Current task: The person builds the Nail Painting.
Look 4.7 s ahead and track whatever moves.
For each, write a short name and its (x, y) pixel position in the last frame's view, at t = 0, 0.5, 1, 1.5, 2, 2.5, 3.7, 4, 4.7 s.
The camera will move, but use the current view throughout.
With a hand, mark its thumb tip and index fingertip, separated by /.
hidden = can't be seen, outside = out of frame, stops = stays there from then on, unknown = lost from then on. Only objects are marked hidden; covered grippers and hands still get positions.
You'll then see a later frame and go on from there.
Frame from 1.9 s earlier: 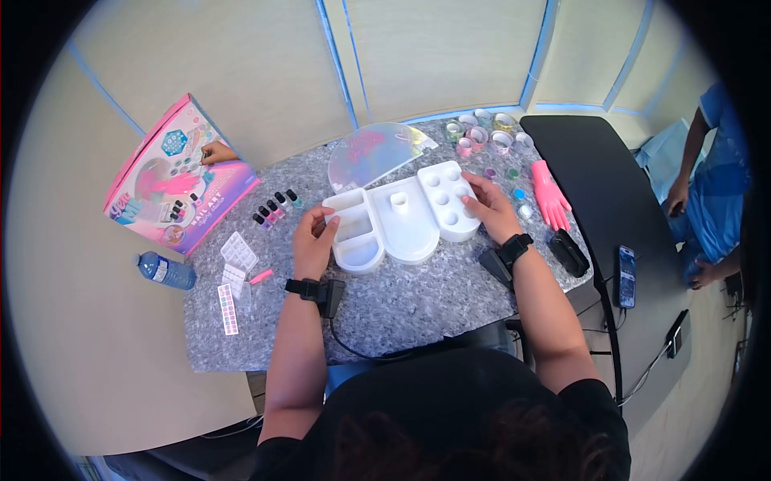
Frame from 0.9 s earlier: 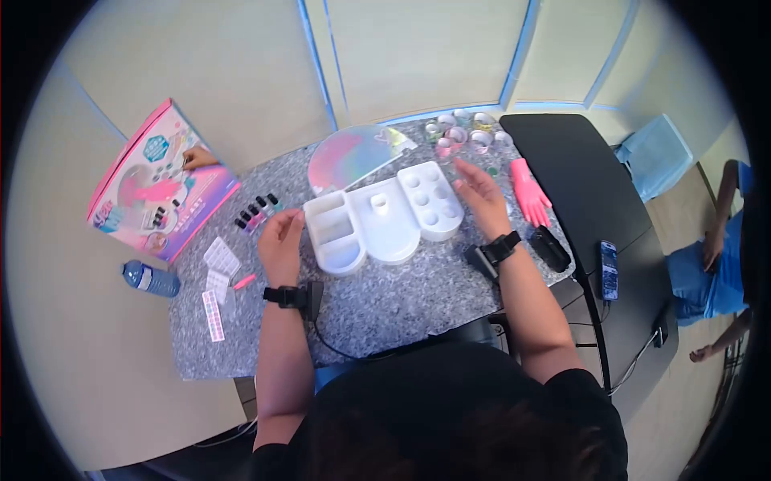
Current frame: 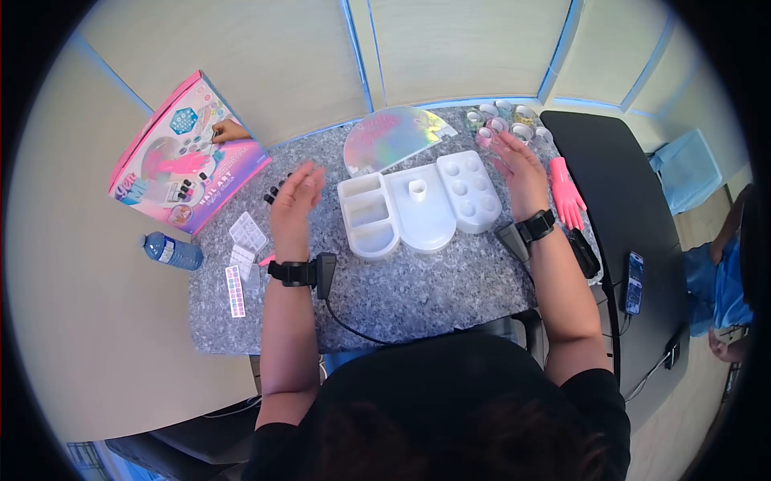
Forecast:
purple glitter pot: (509, 166) (509, 166) (504, 164) (466, 158) (453, 168) (460, 171) stops
green glitter pot: (531, 168) (531, 168) (531, 168) (531, 168) (531, 168) (529, 164) (480, 166) stops
pink glitter pot: hidden (513, 182) (513, 182) (513, 182) (513, 182) (513, 182) (514, 183) (514, 180) (470, 189)
left hand: (306, 176)/(309, 163) (285, 157)/(282, 142) (348, 202)/(345, 180) (345, 205)/(344, 183) (347, 207)/(346, 186) (351, 209)/(349, 186) stops
right hand: (506, 146)/(498, 129) (517, 162)/(518, 152) (501, 167)/(503, 158) (469, 161)/(470, 149) (455, 175)/(452, 165) (529, 168)/(527, 159) (515, 183)/(517, 175) (511, 179)/(518, 174) (472, 190)/(474, 185)

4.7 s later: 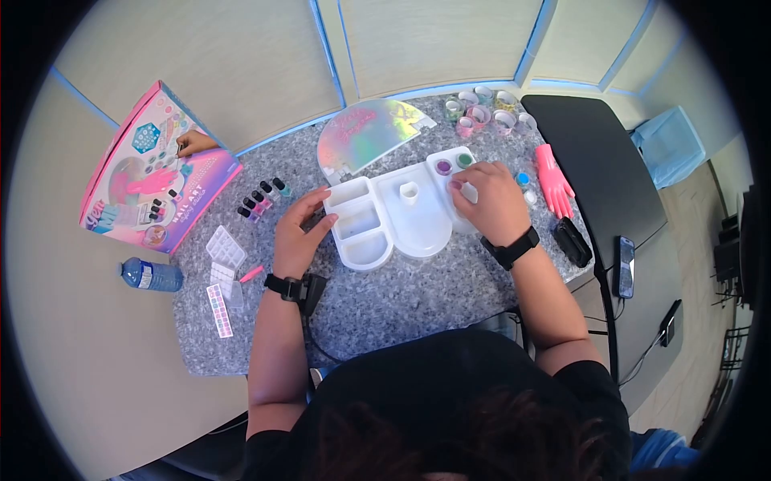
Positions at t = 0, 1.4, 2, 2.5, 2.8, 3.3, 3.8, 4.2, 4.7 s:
white organizer tray: (412, 208) (411, 209) (411, 209) (411, 209) (411, 209) (412, 209) (412, 210) (411, 210) (395, 211)
blue glitter pot: (523, 178) (477, 179) (468, 187) stops
silver glitter pot: hidden hidden (512, 200) (468, 208) (463, 208) (451, 217) stops
white glitter pot: (530, 197) (530, 197) (530, 197) (530, 197) (530, 197) (531, 199) (486, 202) (485, 202) (466, 216)
left hand: (333, 214)/(328, 189) (342, 222)/(322, 182) (339, 221)/(321, 182) (339, 220)/(321, 182) (340, 221)/(321, 183) (339, 221)/(320, 184) (341, 222)/(321, 183) (339, 220)/(318, 183) (248, 208)/(226, 199)
right hand: (458, 187)/(459, 181) (480, 183)/(481, 173) (512, 207)/(511, 189) (472, 216)/(474, 198) (468, 219)/(468, 201) (530, 203)/(531, 186) (487, 208)/(492, 192) (484, 210)/(491, 195) (470, 230)/(475, 201)

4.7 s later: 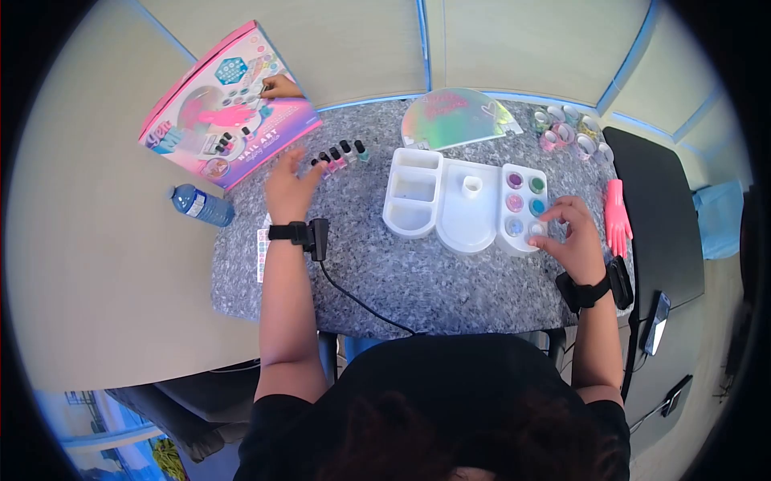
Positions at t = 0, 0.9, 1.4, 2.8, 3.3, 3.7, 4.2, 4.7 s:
purple nail polish bottle: (317, 165) (314, 171) (390, 217) hidden hidden (389, 218) stops
pink nail polish bottle: (328, 161) (328, 161) (328, 161) (393, 213) (400, 220) stops
light pink nail polish bottle: (337, 156) (337, 156) (337, 156) (337, 156) (337, 156) (337, 156) (360, 169) (414, 222)
left hand: (322, 162)/(301, 149) (323, 172)/(312, 170) (392, 226)/(391, 210) (393, 217)/(390, 201) (405, 222)/(403, 211) (368, 166)/(350, 146) (369, 173)/(360, 163) (411, 225)/(413, 214)
right hand: (534, 242)/(546, 215) (514, 251)/(528, 177) stops

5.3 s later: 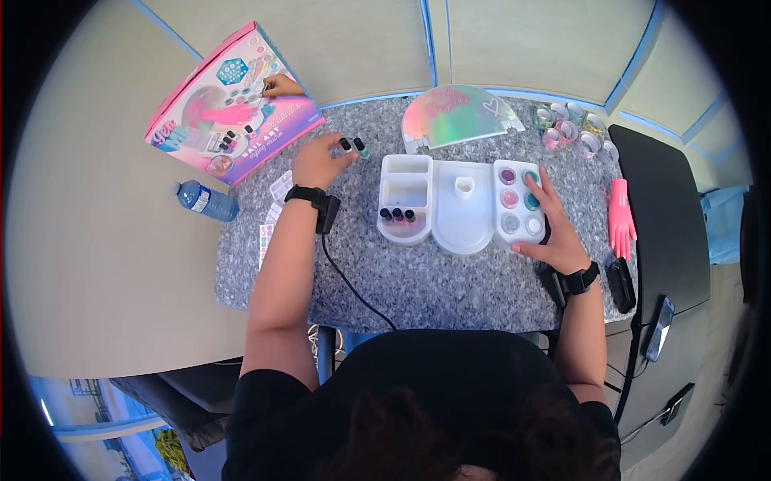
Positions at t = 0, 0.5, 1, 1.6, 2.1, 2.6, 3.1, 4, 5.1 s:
white organizer tray: (463, 204) (463, 205) (463, 205) (463, 205) (464, 205) (463, 204) (453, 192) (438, 177) (438, 177)
white nail polish bottle: (346, 146) (415, 225) (408, 219) (398, 193) stops
teal nail polish bottle: (361, 148) (361, 148) (361, 148) (359, 146) (392, 233) (401, 226) (381, 204) stops
green curled foil strip: (543, 118) (543, 118) (543, 118) (543, 118) (543, 118) (543, 118) (543, 118) hidden (472, 267)
lilac curled foil strip: (559, 111) (559, 111) (559, 111) (559, 111) (559, 111) (559, 111) (559, 111) hidden (485, 246)
left hand: (354, 152)/(340, 140) (415, 228)/(415, 211) (417, 223)/(417, 209) (367, 148)/(355, 137) (385, 239)/(392, 223) (396, 234)/(402, 220) (391, 213)/(379, 177) (306, 176)/(309, 144) (468, 235)/(479, 232)

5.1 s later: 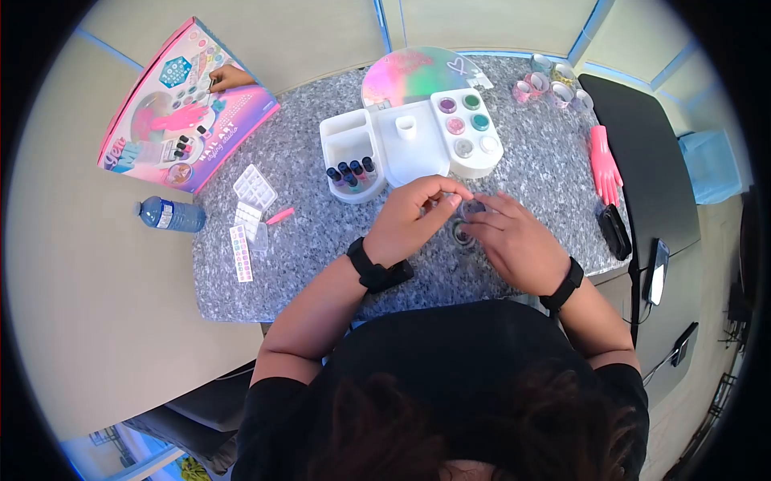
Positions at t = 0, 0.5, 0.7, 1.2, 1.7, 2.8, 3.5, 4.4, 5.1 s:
green curled foil strip: (464, 233) (460, 229) (460, 229) (460, 229) (453, 200) (457, 232) stops
lilac curled foil strip: (471, 209) (474, 202) (468, 219) (451, 245) (443, 243) (448, 214) stops
blue curled foil strip: (542, 64) (542, 64) (542, 64) (542, 64) (542, 64) (542, 64) (542, 64) (515, 218) (455, 233)
yellow curled foil strip: (564, 75) (564, 75) (564, 75) (564, 75) (564, 75) (564, 75) hidden (540, 183) (540, 185)
left hand: (452, 200)/(463, 196) (458, 213)/(475, 196) (444, 235)/(452, 221) (421, 246)/(419, 240) (422, 243)/(418, 239) (424, 237)/(432, 198) (420, 210)/(424, 186) (445, 231)/(446, 205) (440, 246)/(435, 227)
right hand: (486, 239)/(471, 228) (492, 214)/(483, 206) (486, 231)/(479, 226) (477, 258)/(483, 243) (464, 247)/(479, 235) (499, 154)/(505, 115) (544, 53)/(554, 62) (519, 227)/(524, 216) (470, 256)/(475, 244)

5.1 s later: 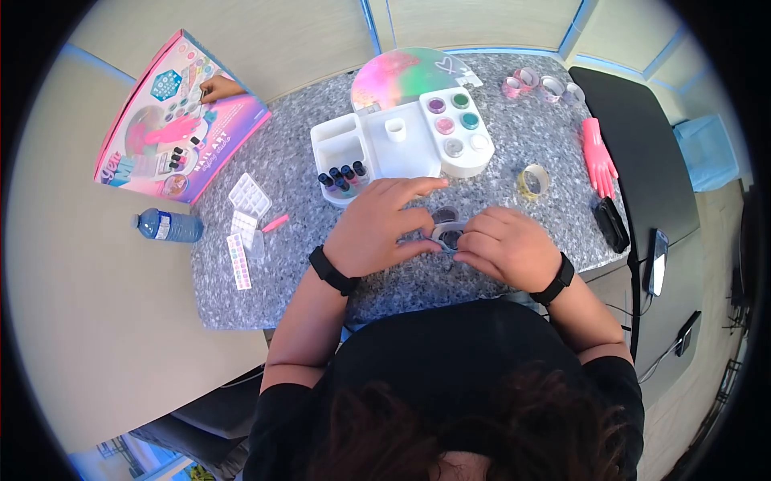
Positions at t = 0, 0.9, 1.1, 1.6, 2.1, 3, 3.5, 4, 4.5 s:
green curled foil strip: (452, 240) (452, 240) (452, 240) (447, 230) (450, 223) (458, 229) (458, 229) (460, 224) (455, 222)
blue curled foil strip: (448, 233) (444, 207) (447, 199) (436, 215) (440, 216) hidden hidden hidden hidden
yellow curled foil strip: (534, 182) (534, 182) (534, 182) (534, 182) (534, 182) (456, 216) (458, 204) (446, 237) (444, 226)
left hand: (433, 247)/(427, 228) (397, 222)/(398, 222) (399, 227)/(400, 226) (412, 241)/(414, 239) (424, 246)/(427, 231) (426, 244)/(441, 233) (424, 234)/(432, 227) (422, 238)/(429, 230) (427, 238)/(433, 222)
right hand: (463, 256)/(468, 243) (486, 245)/(484, 224) (491, 249)/(489, 242) (468, 260)/(458, 245) (451, 248)/(445, 201) (473, 253)/(474, 244) (485, 249)/(486, 239) (482, 255)/(481, 242) (465, 239)/(449, 185)

